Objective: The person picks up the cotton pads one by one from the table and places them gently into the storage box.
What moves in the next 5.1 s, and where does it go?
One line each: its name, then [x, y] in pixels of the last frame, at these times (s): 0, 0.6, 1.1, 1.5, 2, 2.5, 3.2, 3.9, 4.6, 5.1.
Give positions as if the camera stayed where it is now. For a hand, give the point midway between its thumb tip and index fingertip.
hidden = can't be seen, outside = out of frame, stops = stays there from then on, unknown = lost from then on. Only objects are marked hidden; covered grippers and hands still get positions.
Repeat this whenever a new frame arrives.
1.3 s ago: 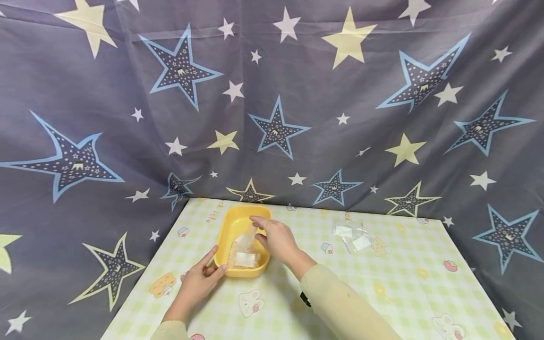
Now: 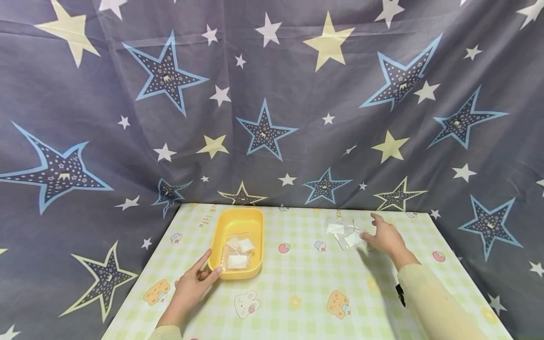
right hand: [359, 223] [352, 228] [349, 230] [348, 231] [347, 233] [348, 232] [351, 234] [354, 236] [352, 237] [350, 232]

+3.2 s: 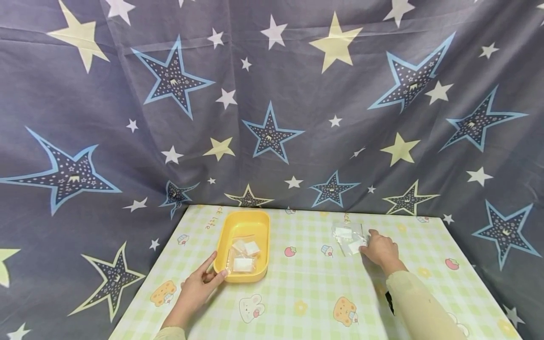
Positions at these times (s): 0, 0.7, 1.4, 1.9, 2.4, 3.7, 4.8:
bunch of wrapped cotton pads: [354, 246] [353, 252] [352, 253] [349, 250] [344, 239] [255, 239] [250, 248]
right hand: [358, 238] [361, 239] [360, 241] [357, 236] [353, 226] [270, 224] [339, 219]

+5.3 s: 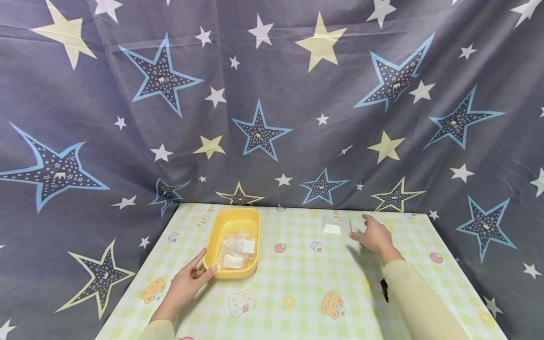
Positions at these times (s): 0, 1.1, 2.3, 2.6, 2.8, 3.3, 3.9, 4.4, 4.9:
right hand: [349, 222] [336, 231] [335, 233] [334, 234] stops

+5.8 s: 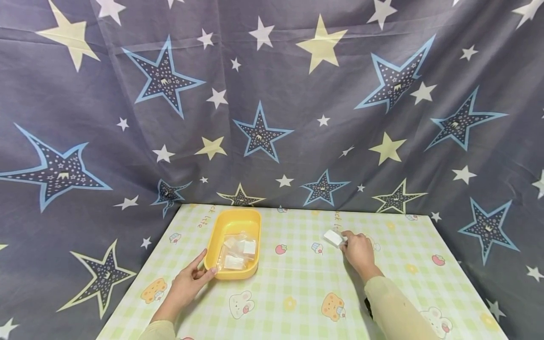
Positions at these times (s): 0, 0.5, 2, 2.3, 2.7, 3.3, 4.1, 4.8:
cotton pad in clear wrapper: [333, 237] [332, 235] [263, 227] [253, 228] [247, 224] [245, 225] [225, 245] [224, 245]
right hand: [334, 239] [335, 235] [264, 230] [254, 231] [249, 228] [245, 228] [244, 232] [287, 236]

